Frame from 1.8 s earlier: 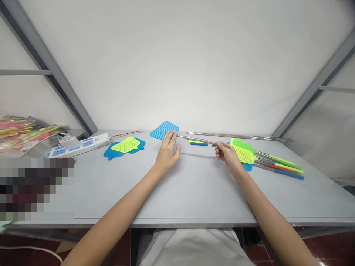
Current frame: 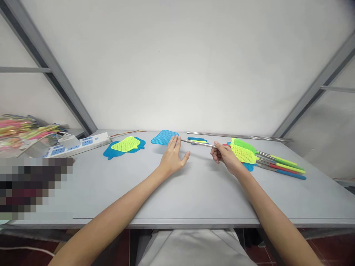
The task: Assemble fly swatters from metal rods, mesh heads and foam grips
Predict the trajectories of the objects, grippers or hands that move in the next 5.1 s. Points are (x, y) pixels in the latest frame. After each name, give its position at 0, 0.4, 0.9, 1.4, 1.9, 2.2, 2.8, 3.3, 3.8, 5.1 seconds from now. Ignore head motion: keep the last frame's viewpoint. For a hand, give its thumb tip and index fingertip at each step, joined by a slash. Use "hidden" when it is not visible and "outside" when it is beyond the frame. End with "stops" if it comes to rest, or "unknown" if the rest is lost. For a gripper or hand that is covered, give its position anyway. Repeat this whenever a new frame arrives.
blue mesh swatter head: (164, 137) (161, 130) (163, 129) (166, 141) (175, 147) (178, 149) (180, 154) (179, 153) (181, 153) (193, 165)
metal rod: (200, 144) (199, 145) (199, 144) (202, 146) (213, 146) (216, 147) (217, 153) (217, 151) (220, 147) (229, 156)
left hand: (189, 153)/(182, 137) (188, 150)/(181, 132) (184, 145)/(179, 128) (166, 133)/(163, 133) (178, 141)/(180, 139) (180, 142)/(184, 141) (184, 147)/(188, 145) (183, 146)/(188, 143) (183, 146)/(188, 143) (196, 157)/(200, 155)
right hand: (215, 142)/(212, 155) (212, 146)/(208, 153) (214, 148)/(210, 152) (218, 146)/(216, 151) (230, 135)/(230, 149) (232, 137)/(235, 151) (223, 142)/(234, 155) (225, 141)/(235, 154) (237, 134)/(231, 143) (245, 144)/(246, 154)

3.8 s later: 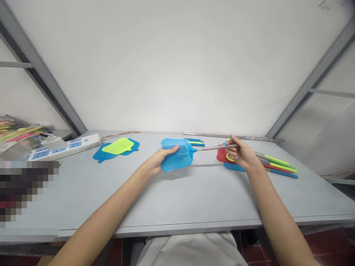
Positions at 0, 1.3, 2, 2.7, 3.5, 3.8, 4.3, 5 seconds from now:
blue mesh swatter head: (177, 154) (190, 166) (188, 168) (192, 170) (189, 168) (191, 168) (193, 167) (190, 169)
metal rod: (217, 148) (225, 157) (223, 160) (225, 160) (222, 156) (223, 159) (223, 161) (222, 157)
left hand: (180, 147)/(184, 145) (193, 159)/(197, 156) (193, 162)/(195, 159) (196, 162)/(199, 159) (193, 159)/(196, 157) (197, 162)/(198, 159) (200, 168)/(202, 164) (193, 160)/(196, 160)
right hand: (233, 135)/(228, 143) (241, 144)/(242, 155) (239, 148)/(239, 158) (239, 149)/(240, 158) (234, 144)/(236, 150) (235, 146)/(239, 152) (234, 150)/(238, 155) (233, 144)/(236, 150)

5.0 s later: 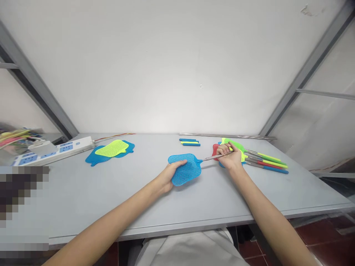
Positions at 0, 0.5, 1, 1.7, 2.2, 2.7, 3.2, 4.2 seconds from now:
blue mesh swatter head: (185, 169) (187, 174) (187, 174) (169, 155) stops
metal rod: (217, 156) (217, 157) (216, 156) (195, 132) (189, 136) (190, 137) (191, 136) (191, 133)
blue foam grip: (191, 145) (191, 145) (191, 145) (191, 145) (191, 145) (189, 146) (190, 148) (183, 156)
left hand: (188, 160)/(192, 160) (192, 166)/(193, 163) (192, 165)/(193, 163) (170, 147)/(172, 145) (168, 150)/(168, 149) stops
right hand: (228, 143)/(231, 149) (228, 141)/(232, 149) (227, 141)/(231, 148) (215, 143)/(209, 139) (200, 144)/(202, 140) (199, 146)/(198, 145) (199, 148)/(198, 148) (194, 149)/(189, 152)

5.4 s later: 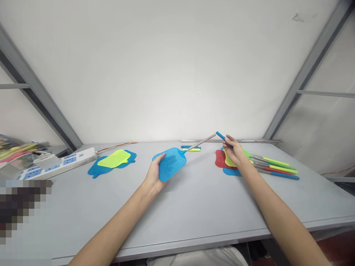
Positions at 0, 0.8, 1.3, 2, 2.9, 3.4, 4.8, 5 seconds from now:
blue mesh swatter head: (170, 163) (171, 163) (171, 164) (174, 166) (179, 170) (187, 179) (187, 184) (186, 183)
metal rod: (201, 142) (202, 143) (203, 143) (207, 148) (212, 155) (216, 160) (215, 163) (213, 163)
blue foam grip: (223, 138) (222, 144) (224, 142) (229, 142) (233, 147) (232, 152) (227, 155) (226, 157)
left hand: (168, 155)/(171, 153) (168, 156)/(170, 153) (168, 155)/(171, 153) (171, 157)/(174, 156) (179, 161)/(182, 161) (192, 170)/(194, 168) (194, 176)/(192, 171) (193, 176)/(192, 170)
right hand: (225, 140)/(228, 136) (220, 144)/(224, 137) (228, 138)/(229, 138) (232, 139)/(233, 141) (239, 142)/(239, 143) (236, 147)/(239, 149) (233, 148)/(237, 153) (231, 149)/(235, 154)

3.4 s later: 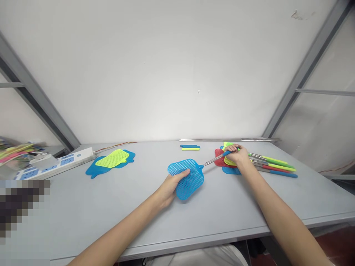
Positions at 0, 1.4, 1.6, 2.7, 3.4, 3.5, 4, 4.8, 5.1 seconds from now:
blue mesh swatter head: (186, 178) (186, 183) (185, 183) (184, 169) (184, 192) (182, 193) (184, 194) (189, 193) (178, 180)
metal rod: (215, 159) (214, 162) (212, 162) (210, 159) (211, 165) (210, 166) (208, 167) (213, 164) (207, 163)
blue foam grip: (231, 151) (227, 154) (225, 156) (228, 153) (223, 156) (223, 156) (220, 158) (225, 153) (221, 154)
left hand: (191, 169)/(193, 168) (193, 176)/(191, 170) (192, 175)/(191, 169) (194, 173)/(197, 163) (216, 162)/(215, 169) (215, 162)/(213, 169) (213, 165)/(212, 167) (219, 160)/(220, 170) (214, 161)/(211, 168)
right hand: (235, 146)/(238, 148) (232, 147)/(236, 152) (230, 148)/(234, 153) (237, 147)/(239, 152) (229, 146)/(234, 152) (227, 147)/(232, 153) (224, 149)/(229, 156) (228, 141)/(233, 146) (227, 143)/(231, 150)

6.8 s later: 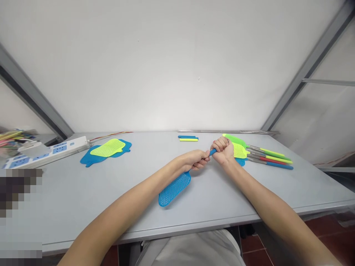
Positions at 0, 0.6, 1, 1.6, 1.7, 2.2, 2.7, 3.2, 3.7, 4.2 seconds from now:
blue mesh swatter head: (174, 189) (179, 190) (171, 169) (168, 164) (168, 165) (167, 165) (170, 167) (188, 140) (191, 132) (195, 134)
metal rod: (204, 159) (206, 159) (201, 155) (200, 153) (201, 154) (202, 153) (204, 153) (218, 138) (222, 137) (224, 139)
blue foam grip: (217, 149) (219, 147) (217, 147) (217, 147) (217, 146) (218, 146) (219, 145) (234, 138) (237, 139) (238, 141)
left hand: (212, 152)/(205, 160) (213, 150)/(209, 161) (210, 152)/(206, 160) (208, 150)/(204, 156) (208, 149)/(204, 156) (210, 147)/(206, 157) (211, 146)/(207, 157) (191, 119)/(185, 112) (194, 120)/(193, 125) (199, 123)/(197, 131)
right hand: (223, 137)/(227, 146) (224, 135)/(229, 144) (222, 134)/(226, 142) (221, 136)/(227, 145) (223, 135)/(228, 144) (226, 131)/(230, 144) (227, 131)/(230, 143) (245, 130)/(247, 139) (245, 133)/(247, 142) (246, 137)/(247, 141)

